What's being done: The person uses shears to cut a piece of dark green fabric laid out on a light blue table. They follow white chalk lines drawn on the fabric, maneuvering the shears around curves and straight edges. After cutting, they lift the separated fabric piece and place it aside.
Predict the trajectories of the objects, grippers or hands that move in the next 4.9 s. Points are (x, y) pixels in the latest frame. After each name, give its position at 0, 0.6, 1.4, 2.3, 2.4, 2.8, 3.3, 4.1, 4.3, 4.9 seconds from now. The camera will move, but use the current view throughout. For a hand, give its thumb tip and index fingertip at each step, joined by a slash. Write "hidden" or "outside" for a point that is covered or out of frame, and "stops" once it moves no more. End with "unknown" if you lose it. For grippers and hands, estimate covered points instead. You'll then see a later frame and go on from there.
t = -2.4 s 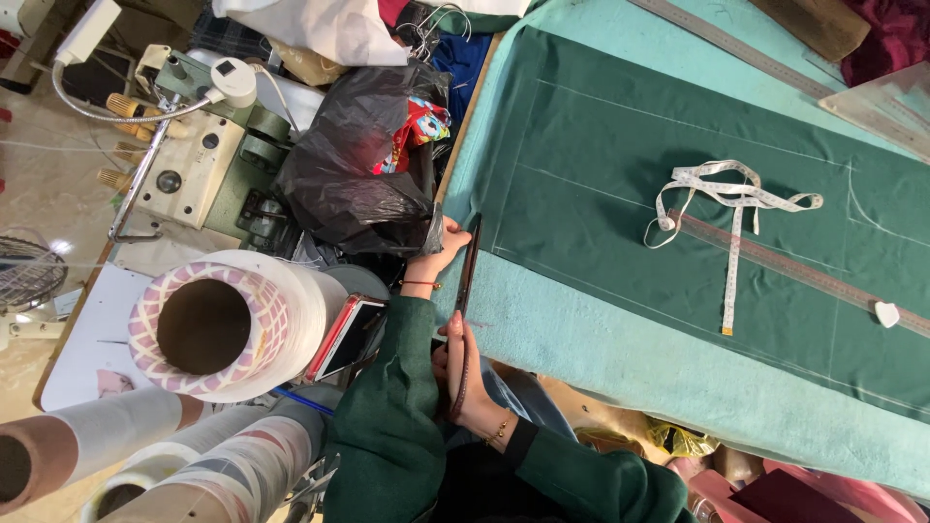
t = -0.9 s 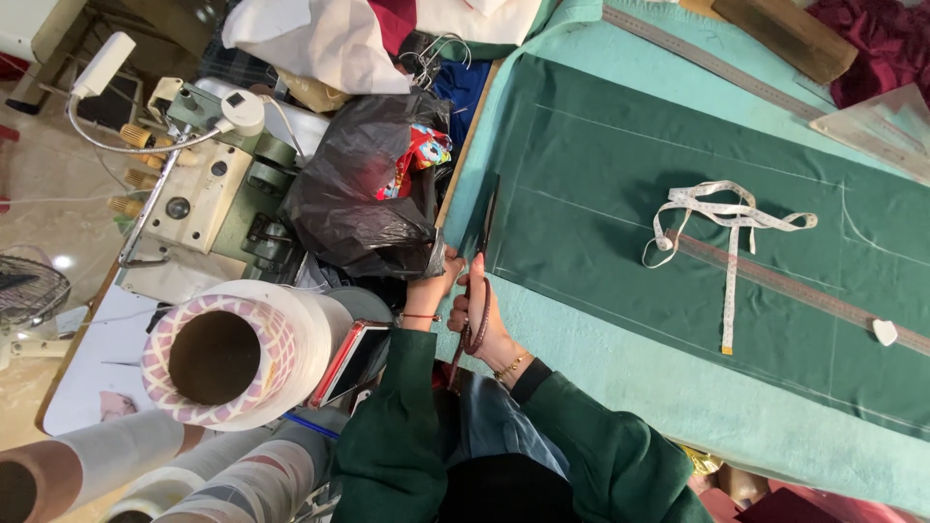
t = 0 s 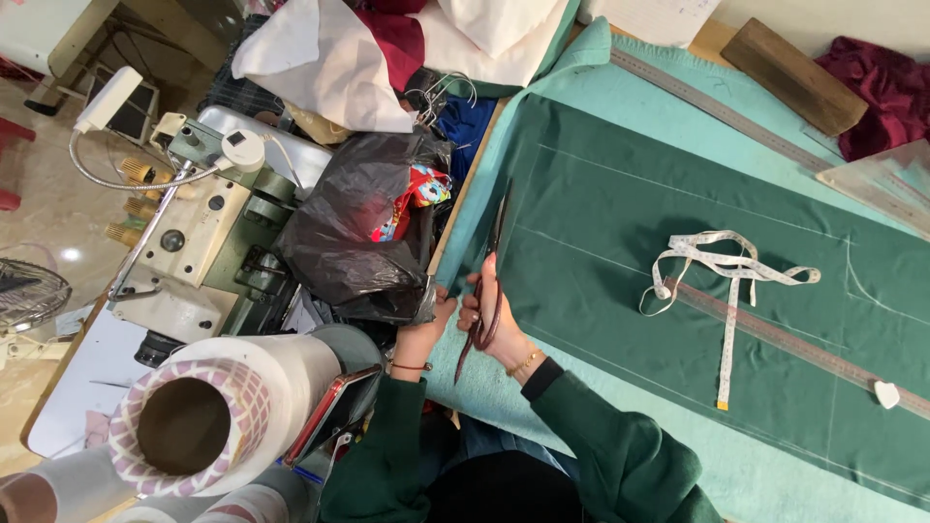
large tailor's shears: (490, 261) (503, 241) (512, 207) (601, 385) (648, 434) outside outside outside outside outside
left hand: (453, 301)/(443, 306) (463, 312)/(451, 309) (461, 311)/(451, 309) (486, 312)/(464, 300) (524, 331)/(502, 309) (713, 443)/(715, 389) (867, 517)/(883, 467) outside outside outside
right hand: (492, 255)/(470, 280) (506, 226)/(483, 255) (516, 192)/(491, 222) (621, 388)/(574, 391) (666, 458)/(618, 441) outside outside outside outside outside

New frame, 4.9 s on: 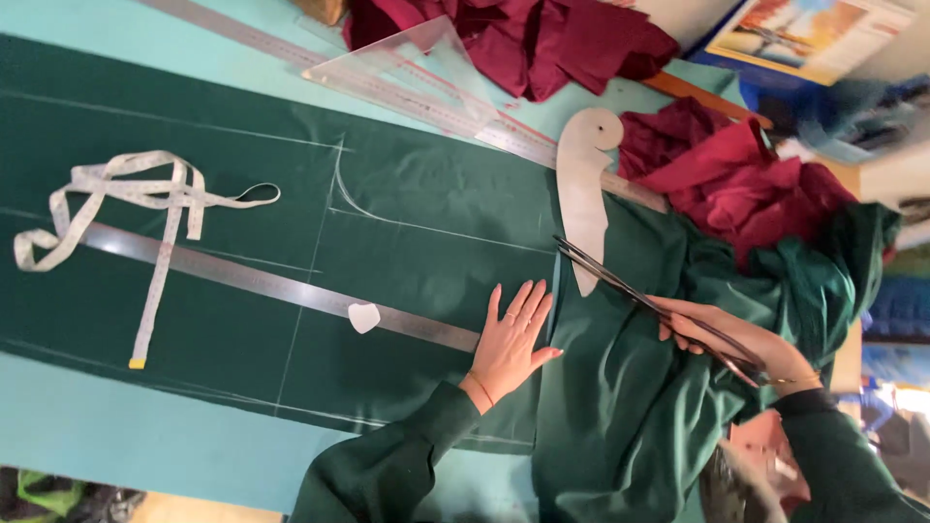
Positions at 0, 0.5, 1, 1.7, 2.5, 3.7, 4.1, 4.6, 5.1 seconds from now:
large tailor's shears: (651, 305) (646, 257) (631, 249) (608, 247) (572, 239) (499, 227) (474, 223) (444, 234) (385, 262)
left hand: (559, 352)/(549, 296) (560, 352)/(547, 296) (560, 348)/(550, 294) (561, 348)/(551, 294) (558, 349)/(550, 295) (559, 351)/(551, 296) (559, 353)/(551, 299) (557, 354)/(550, 306) (507, 389)/(512, 362)
right hand: (671, 322)/(641, 299) (683, 272)/(636, 259) (664, 261)/(620, 254) (623, 244)/(597, 250) (595, 255)/(560, 240) (501, 232)/(519, 246) (474, 232)/(492, 245) (441, 240)/(453, 257) (374, 263)/(388, 282)

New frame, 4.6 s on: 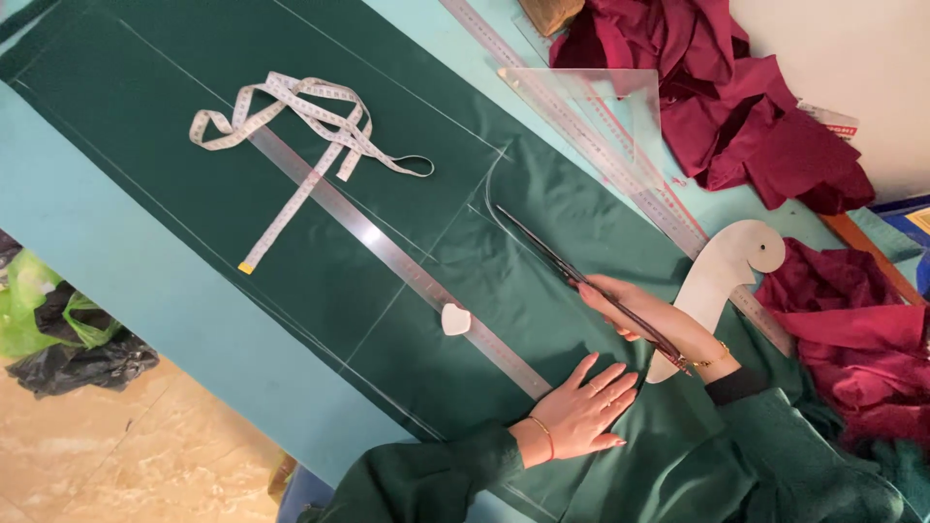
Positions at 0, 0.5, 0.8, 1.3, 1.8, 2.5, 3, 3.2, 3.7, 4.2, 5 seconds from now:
large tailor's shears: (581, 282) (522, 286) (500, 278) (457, 247) (447, 229) (449, 226) (482, 203) (549, 225) (573, 192) (557, 175) (511, 137)
left hand: (622, 442)/(634, 391) (557, 451)/(572, 427) (490, 426)/(509, 400) (425, 390)/(449, 365) (414, 368)/(437, 346) (411, 362)/(433, 344) (474, 259)/(477, 220) (495, 231)/(489, 175) (495, 233)/(494, 175) stops
right hand: (578, 287)/(577, 306) (517, 284)/(511, 304) (495, 271)/(480, 296) (447, 240)/(437, 266) (443, 219)/(423, 259) (450, 215)/(426, 253) (478, 188)/(463, 258) (546, 224)/(536, 245) (582, 204)/(553, 197) (557, 183)/(541, 195) (506, 147)/(503, 161)

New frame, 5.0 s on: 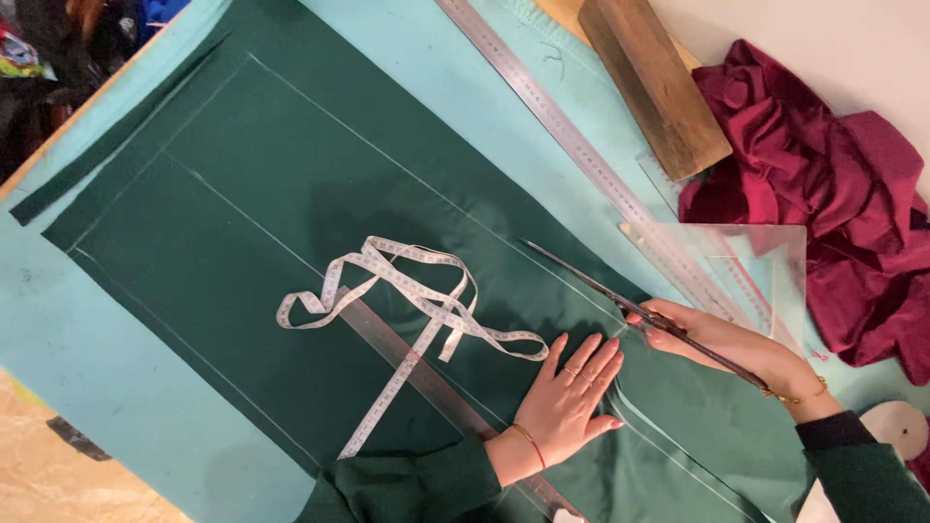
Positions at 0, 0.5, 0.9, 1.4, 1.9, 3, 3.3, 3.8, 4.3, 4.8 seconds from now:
large tailor's shears: (647, 315) (621, 296) (595, 284) (556, 256) (534, 240) (458, 186) (436, 170) (391, 140) (356, 117) (323, 96)
white measuring tape: (414, 291) (414, 291) (414, 291) (379, 285) (405, 299) stops
left hand: (621, 422)/(623, 354) (618, 422)/(621, 353) (616, 417)/(616, 351) (453, 319)/(459, 281) (372, 238)/(365, 190) (366, 238)/(354, 182) (366, 238)/(354, 182) (363, 237)/(351, 181) stops
right hand: (645, 338)/(630, 335) (614, 314)/(614, 326) (619, 282)/(632, 287) (555, 269)/(549, 285) (534, 251)/(527, 269) (452, 192)/(457, 220) (428, 175)/(445, 209) (383, 142)/(398, 180) (346, 116)/(360, 157) (314, 95)/(335, 139)

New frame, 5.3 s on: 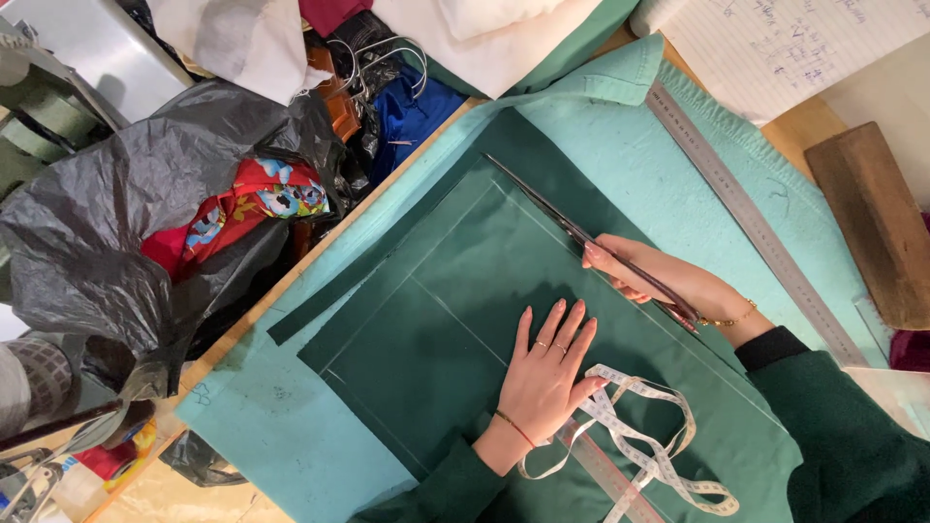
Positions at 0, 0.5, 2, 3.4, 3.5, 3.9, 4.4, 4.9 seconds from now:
large tailor's shears: (589, 243) (576, 234) outside outside outside outside outside outside
chalk-marked green fabric panel: (574, 421) (574, 421) (689, 506) outside stops
thin tapered green fabric scrap: hidden hidden (517, 497) (535, 517) (519, 506) (361, 452) hidden hidden
left hand: (604, 378)/(593, 320) (603, 378)/(594, 321) outside outside outside (244, 494)/(244, 495) (218, 403)/(218, 406) (289, 418)/(281, 401)
right hand: (581, 249)/(590, 277) (568, 238)/(589, 267) outside outside outside outside outside outside

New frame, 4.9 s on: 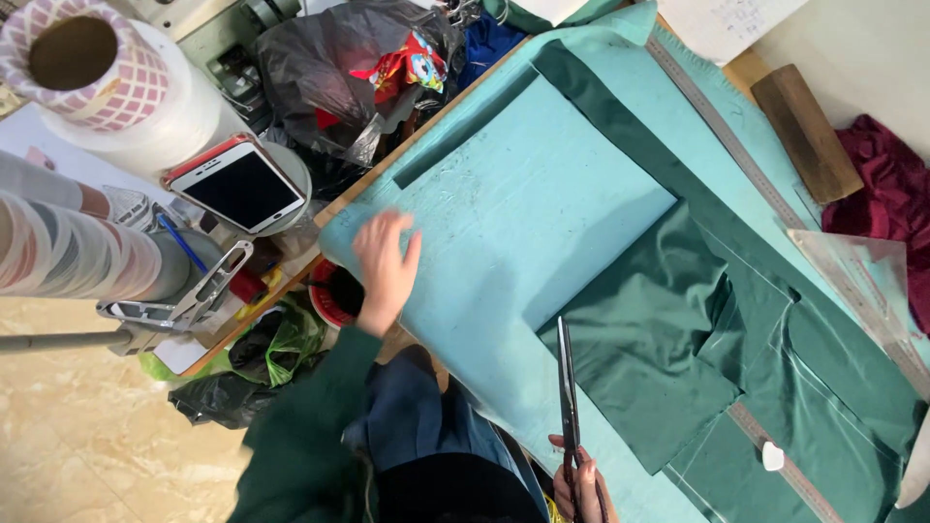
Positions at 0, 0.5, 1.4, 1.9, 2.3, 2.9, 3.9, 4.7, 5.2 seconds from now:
large tailor's shears: (571, 436) (560, 422) (641, 493) outside (831, 484) (844, 355) (844, 355) (844, 355) (821, 309)
chalk-marked green fabric panel: (727, 392) (727, 392) (727, 392) (733, 401) (595, 328) (589, 326) (607, 331) (605, 323) (605, 323)
narrow green fabric strip: (465, 128) (421, 249) hidden hidden hidden hidden hidden hidden hidden
short steel ruler: (785, 466) (785, 466) (785, 466) (785, 466) (674, 401) (655, 382) (695, 348) (910, 344) (910, 344)
white tailor's chalk: (772, 456) (772, 456) (772, 456) (772, 456) (665, 397) (628, 358) (735, 367) (919, 315) (919, 315)
white measuring tape: hidden hidden hidden hidden (636, 280) (645, 257) stops
left hand: (414, 231)/(408, 220) (376, 318)/(379, 323) (468, 437)/(470, 433) (618, 308)/(593, 278) (466, 246)/(445, 237) (467, 246)/(455, 235) (482, 226)/(480, 199) (575, 269)/(560, 237) (559, 262)/(541, 233)
right hand: (587, 459)/(548, 437) (578, 445)/(539, 424) (650, 514)/(620, 477) outside (817, 501)/(833, 482) (794, 382)/(813, 369) (744, 374)/(728, 366) (864, 331)/(885, 329) (828, 323)/(838, 322)

